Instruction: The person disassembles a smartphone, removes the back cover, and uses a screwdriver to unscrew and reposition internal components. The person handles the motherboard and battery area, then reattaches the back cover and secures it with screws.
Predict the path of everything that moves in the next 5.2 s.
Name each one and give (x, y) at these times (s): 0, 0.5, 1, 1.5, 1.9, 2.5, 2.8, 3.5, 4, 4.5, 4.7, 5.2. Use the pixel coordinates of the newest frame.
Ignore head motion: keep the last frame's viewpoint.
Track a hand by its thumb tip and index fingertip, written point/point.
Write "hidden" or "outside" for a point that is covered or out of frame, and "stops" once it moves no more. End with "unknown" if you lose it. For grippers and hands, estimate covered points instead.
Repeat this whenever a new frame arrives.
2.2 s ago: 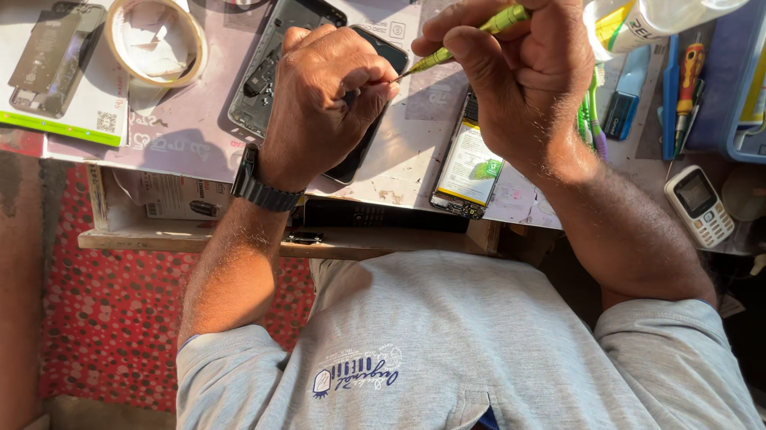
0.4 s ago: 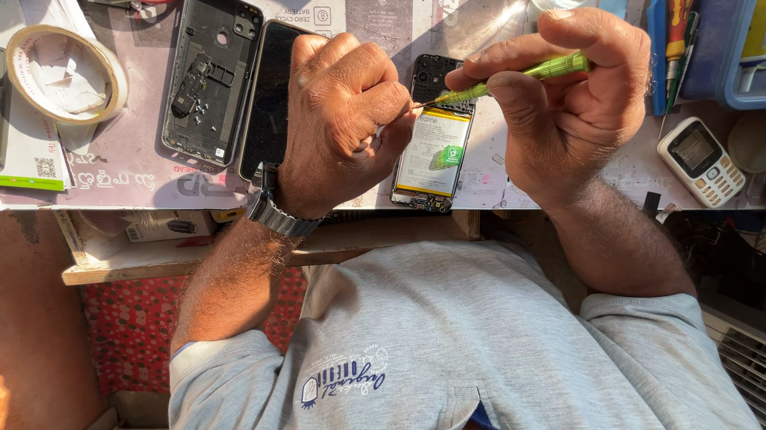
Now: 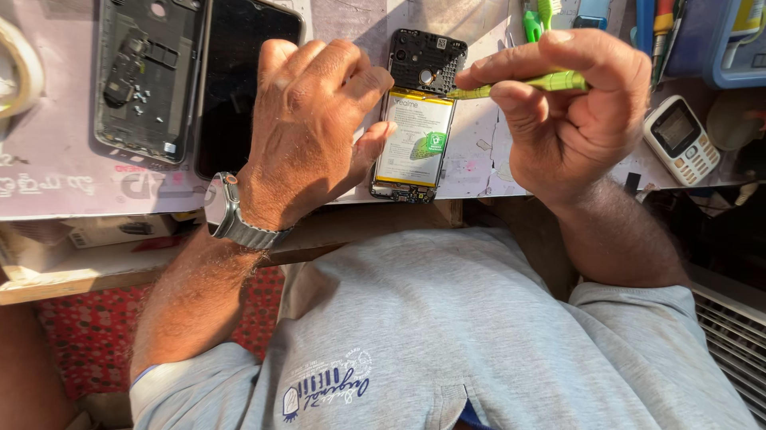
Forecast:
green screwdriver: (521, 86) (494, 90) (492, 86) (471, 86) (465, 84) (466, 83) (470, 85) (456, 82) (469, 98) (231, 45) (149, 66) (167, 61)
left hand: (397, 129)/(386, 88) (400, 136)/(401, 94) (403, 134)/(403, 93) (402, 134)/(402, 93) (404, 133)/(403, 89) (407, 131)/(404, 88) (406, 133)/(405, 90) (405, 130)/(407, 87) (407, 133)/(411, 97) (406, 217)/(383, 229) (384, 225)/(355, 239) (248, 169)/(227, 185)
right hand: (508, 97)/(546, 34) (485, 95)/(509, 51) (482, 91)/(506, 47) (464, 88)/(478, 39) (458, 91)/(468, 42) (462, 89)/(470, 50) (454, 94)/(465, 45) (445, 86)/(456, 47) (459, 90)/(473, 56) (240, 42)/outside (139, 65)/(142, 57) (164, 64)/(152, 33)

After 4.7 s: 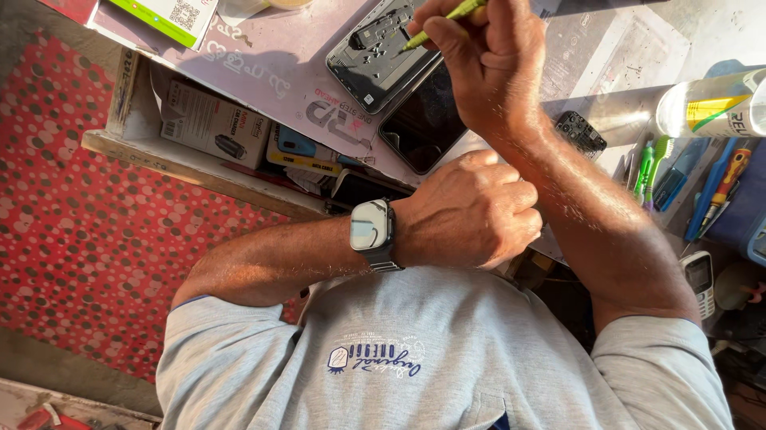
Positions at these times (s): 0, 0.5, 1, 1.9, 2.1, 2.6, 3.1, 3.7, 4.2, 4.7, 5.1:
green screwdriver: (448, 19) (476, 24) (648, 106) (707, 169) (706, 171) (705, 174) (686, 172) (681, 183) (670, 177) (665, 169) (660, 170)
left hand: (523, 229)/(494, 229) (450, 131)/(429, 135) (531, 122)/(519, 97) (580, 150)/(568, 147) (582, 151)/(569, 148) (583, 159)/(573, 155) (580, 159)/(567, 151) (551, 175)/(570, 138) (554, 176)/(570, 136) stops
right hand: (440, 14)/(450, 11) (468, 24)/(490, 1) (634, 112)/(715, 66) (686, 174)/outside (685, 176)/outside (681, 176)/outside (666, 177)/(759, 145) (654, 183)/(727, 161) (642, 178)/(708, 156) (630, 177)/(703, 142) (642, 171)/(694, 140)

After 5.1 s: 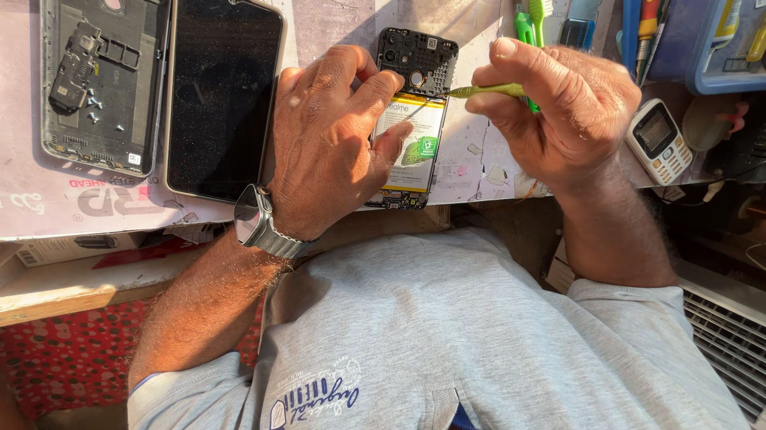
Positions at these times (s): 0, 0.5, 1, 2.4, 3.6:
green screwdriver: (485, 91) (482, 95) (479, 90) (480, 28) (59, 107)
left hand: (408, 134)/(396, 82) (408, 132)/(395, 84) (410, 132)/(398, 83) (412, 103)/(405, 73) (392, 83)/(395, 88)
right hand: (472, 97)/(496, 40) (471, 101)/(487, 64) (478, 94)/(481, 58) (445, 38)/outside (17, 77)/(37, 78)

